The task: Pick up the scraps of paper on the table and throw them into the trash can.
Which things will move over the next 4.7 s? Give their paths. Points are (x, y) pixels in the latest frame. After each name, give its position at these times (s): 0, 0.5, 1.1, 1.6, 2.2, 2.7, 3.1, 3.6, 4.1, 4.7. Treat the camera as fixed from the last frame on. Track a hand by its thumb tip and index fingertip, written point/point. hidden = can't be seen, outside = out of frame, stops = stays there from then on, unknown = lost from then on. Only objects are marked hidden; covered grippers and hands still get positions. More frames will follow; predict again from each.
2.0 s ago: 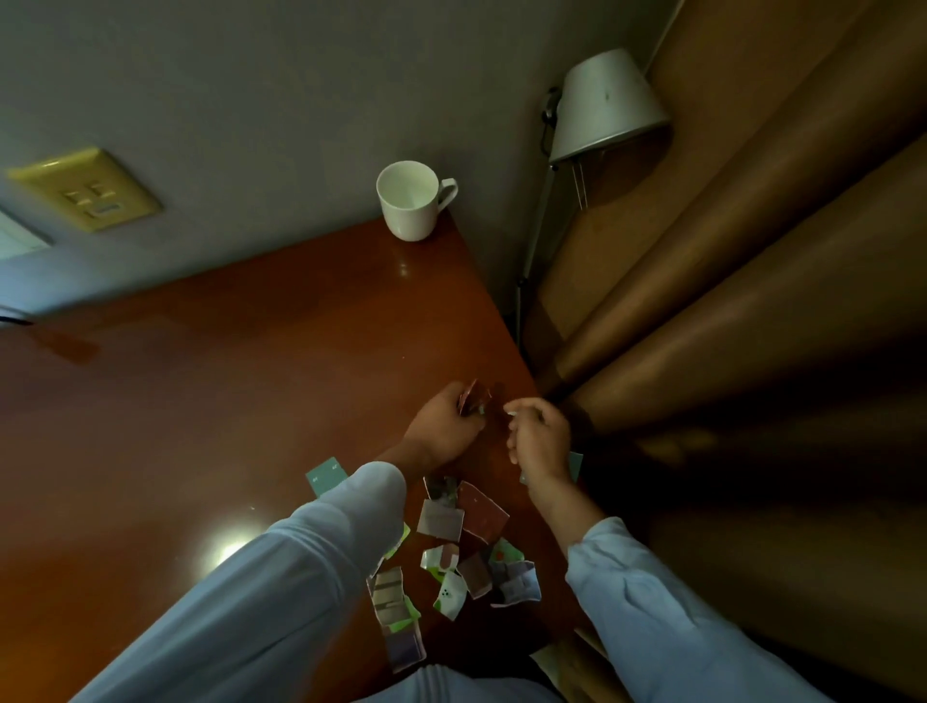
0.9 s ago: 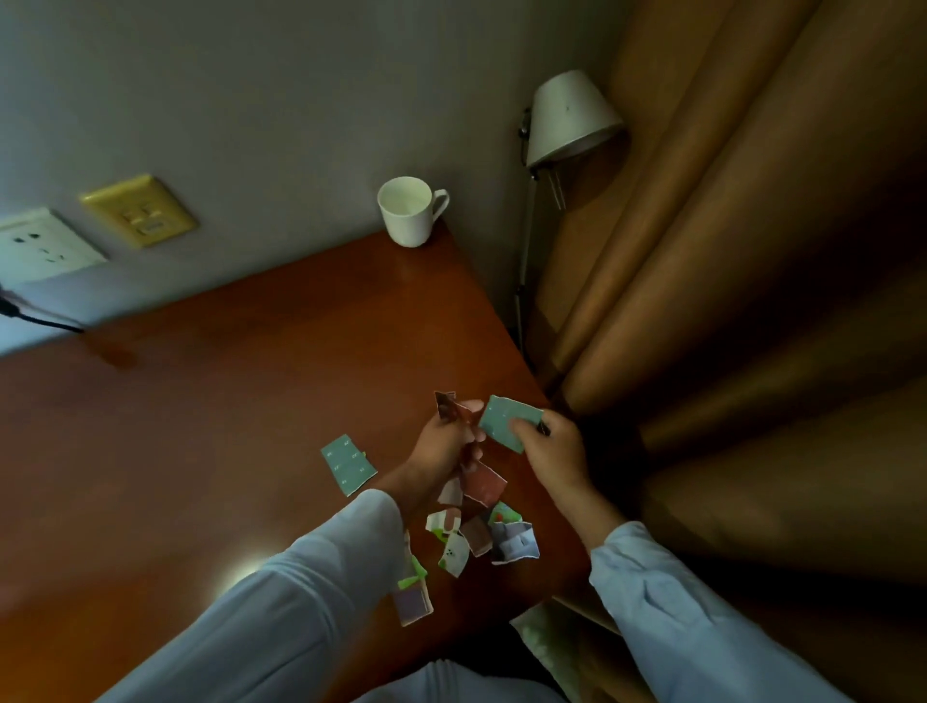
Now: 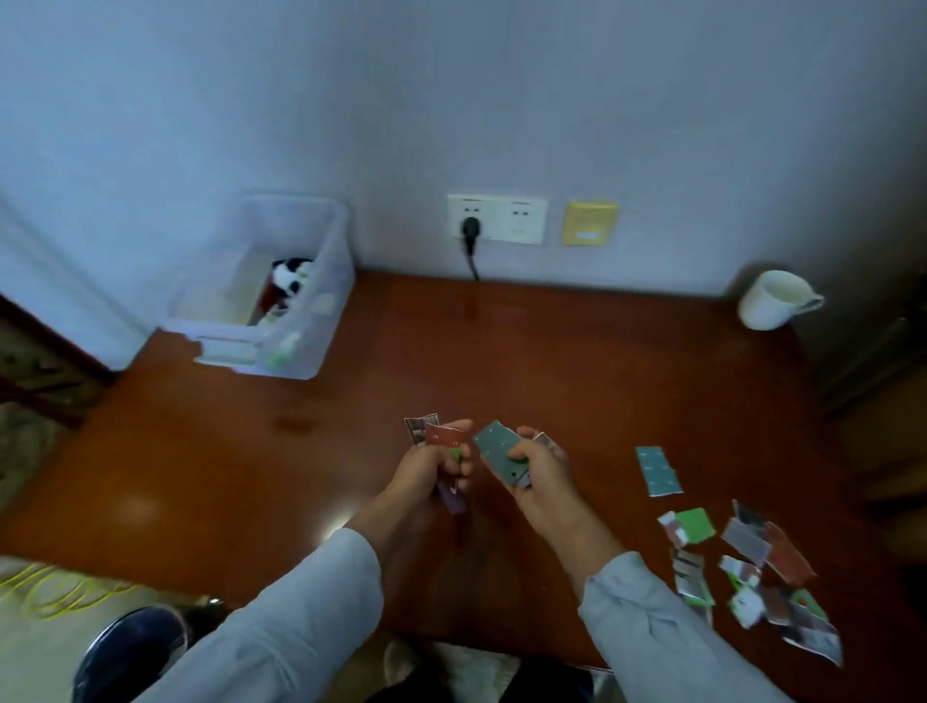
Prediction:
bunch of reddish paper scraps: (440, 439) (252, 487) (35, 620) outside (156, 684) (186, 643) (186, 643) hidden hidden hidden
teal dotted paper scrap: (501, 451) (311, 465) (86, 551) (3, 618) (167, 640) (154, 660) (154, 660) hidden hidden hidden
left hand: (453, 475)/(472, 433) (257, 513)/(260, 462) (14, 630)/outside outside (133, 672)/(128, 664) (117, 679)/(110, 673) (63, 684)/(61, 675) outside (119, 423)/(125, 400) (331, 350)/(343, 339)
right hand: (505, 458)/(511, 436) (317, 470)/(294, 440) (66, 553)/(32, 539) outside (134, 638)/(130, 636) (126, 640)/(132, 633) (83, 630)/(81, 623) (48, 567)/(35, 555) (206, 402)/(193, 389) (394, 366)/(393, 349)

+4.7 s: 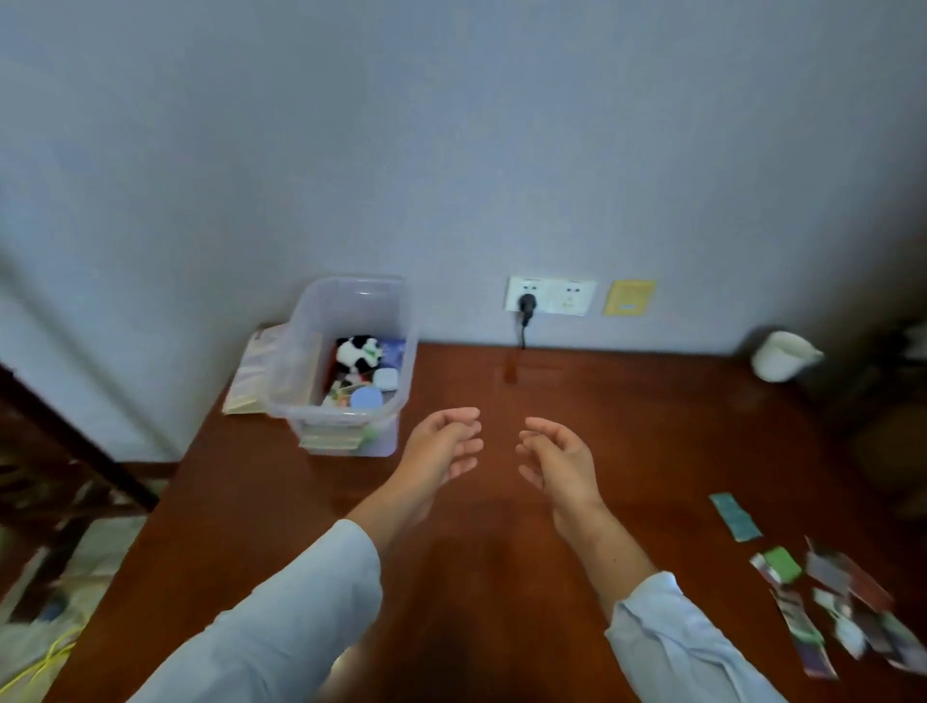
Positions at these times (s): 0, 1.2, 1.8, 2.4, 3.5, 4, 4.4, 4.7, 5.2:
green paper scrap: (782, 564) (782, 564) (777, 554) (780, 560) hidden (729, 513) (735, 517) hidden hidden
left hand: (469, 428)/(479, 416) (794, 558)/(794, 548) (779, 562)/(750, 538) (766, 551)/(758, 550) (730, 516)/(708, 491) (685, 482)/(704, 485) (696, 482)/(703, 494) (712, 494)/(722, 504) (799, 609)/(768, 575)
right hand: (530, 437)/(524, 421) (830, 567)/(824, 551) (787, 557)/(768, 528) (785, 557)/(777, 541) (756, 514)/(749, 501) (734, 514)/(727, 498) (733, 516)/(736, 507) (751, 511)/(755, 513) (829, 582)/(849, 585)

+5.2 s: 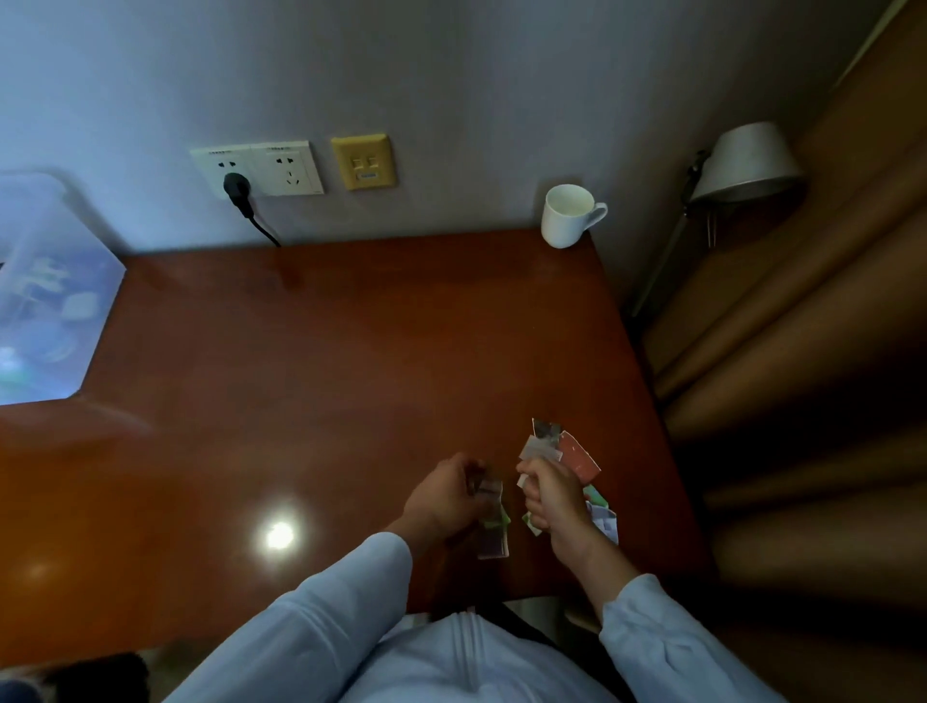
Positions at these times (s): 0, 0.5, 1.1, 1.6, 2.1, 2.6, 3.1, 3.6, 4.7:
bunch of brown striped paper scraps: (490, 499) (482, 500) (417, 528) (411, 536) hidden hidden hidden hidden (488, 503)
white and green paper scrap: hidden hidden hidden hidden hidden (539, 509) (541, 512) (543, 519) (536, 490)
left hand: (493, 502)/(482, 471) (487, 509)/(473, 488) (421, 475)/(419, 509) (423, 505)/(433, 493) (501, 543)/(490, 501) (493, 513)/(483, 517) (500, 485)/(504, 497) (534, 489)/(534, 465) (491, 484)/(498, 488)
right hand: (522, 473)/(528, 477) (522, 508)/(515, 492) (470, 503)/(485, 488) (472, 490)/(479, 499) (537, 498)/(530, 487) (526, 520)/(542, 497) (526, 519)/(540, 505) (528, 527)/(544, 500) (531, 486)/(539, 486)

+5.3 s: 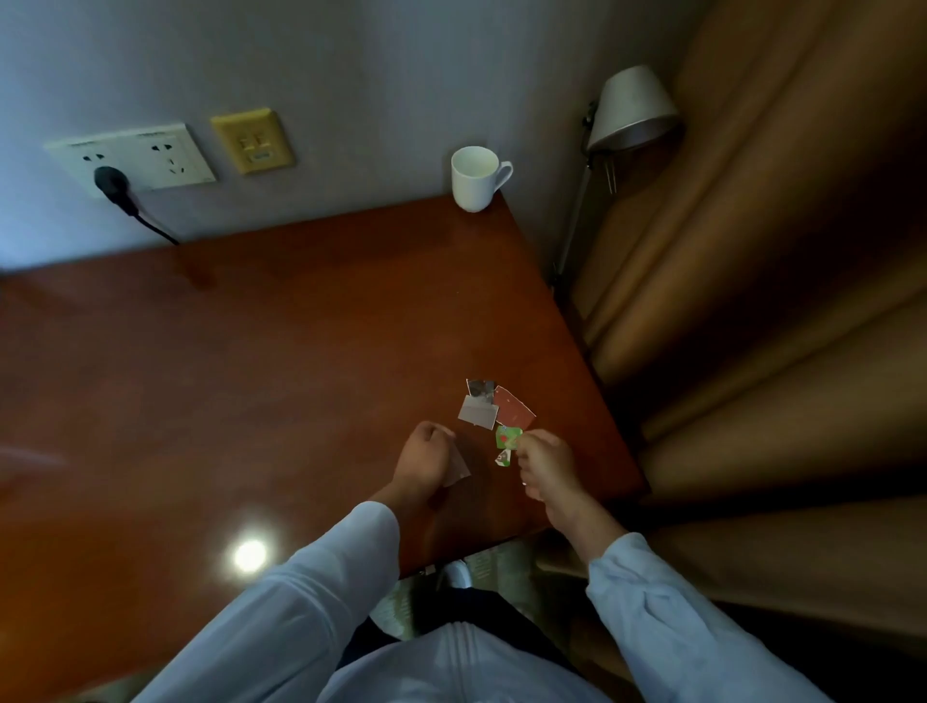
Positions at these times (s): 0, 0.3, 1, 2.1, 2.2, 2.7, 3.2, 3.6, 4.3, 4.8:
bunch of brown striped paper scraps: (453, 464) (451, 454) (456, 439) (490, 452) (493, 451) (512, 458) (505, 458) (465, 430) (442, 416) (446, 402)
pale blue paper scrap: hidden hidden (517, 470) (539, 469) (547, 459) hidden hidden hidden hidden hidden
left hand: (435, 433)/(450, 439) (463, 459)/(439, 433) (456, 433)/(461, 440) (502, 466)/(501, 454) (505, 472)/(502, 448) (518, 468)/(513, 458) (519, 472)/(506, 467) (478, 411)/(489, 425) (448, 375)/(457, 400) (458, 367)/(452, 390)
right hand: (518, 448)/(511, 447) (500, 437)/(521, 429) (532, 443)/(531, 430) (541, 450)/(538, 453) (549, 448)/(545, 443) (560, 465)/(551, 449) (550, 459)/(541, 447) (529, 433)/(522, 418) (483, 412)/(494, 401) (474, 420)/(490, 407)

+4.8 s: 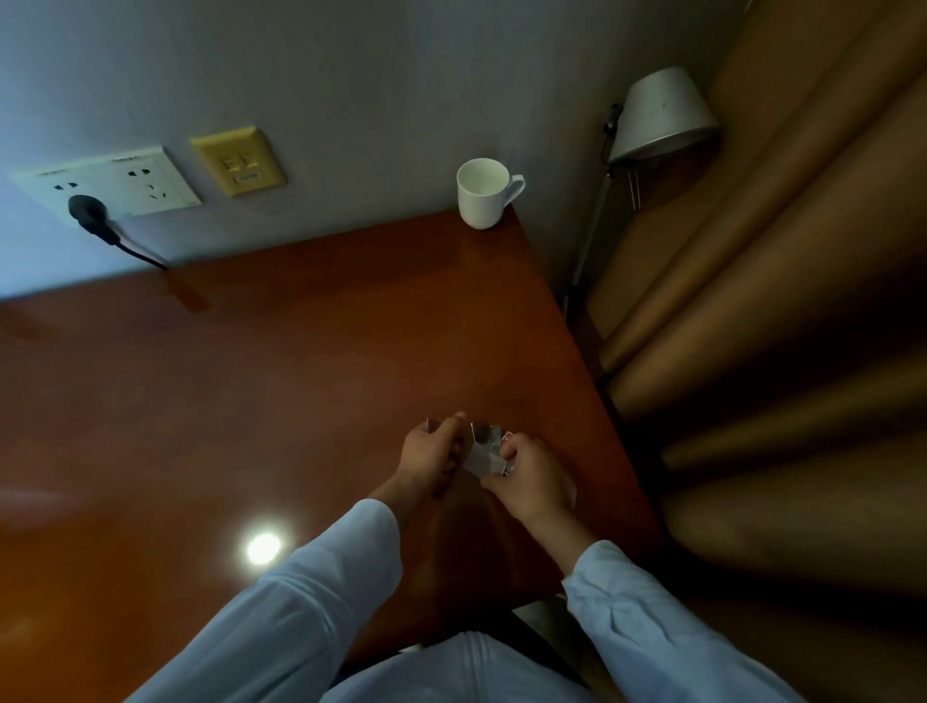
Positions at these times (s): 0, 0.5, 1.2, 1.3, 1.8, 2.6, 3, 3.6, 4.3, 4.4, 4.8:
bunch of brown striped paper scraps: (449, 457) (466, 426) (477, 442) (478, 443) (462, 447) (323, 473) (123, 500) outside outside outside outside
gray paper scrap: (484, 459) (532, 448) hidden hidden hidden hidden hidden hidden hidden hidden hidden
red paper scrap: hidden (515, 462) (510, 453) (511, 454) (502, 467) (389, 458) (168, 458) outside outside outside outside
left hand: (462, 415)/(456, 444) (489, 435)/(476, 408) (487, 450)/(478, 422) (487, 453)/(479, 427) (476, 456)/(460, 456) (321, 448)/(339, 425) (119, 453)/(127, 447) outside outside outside outside
right hand: (480, 473)/(497, 459) (530, 447)/(525, 434) (502, 460)/(516, 442) (504, 459)/(514, 433) (500, 474)/(509, 466) (389, 453)/(368, 428) (187, 439)/(142, 428) outside outside outside outside

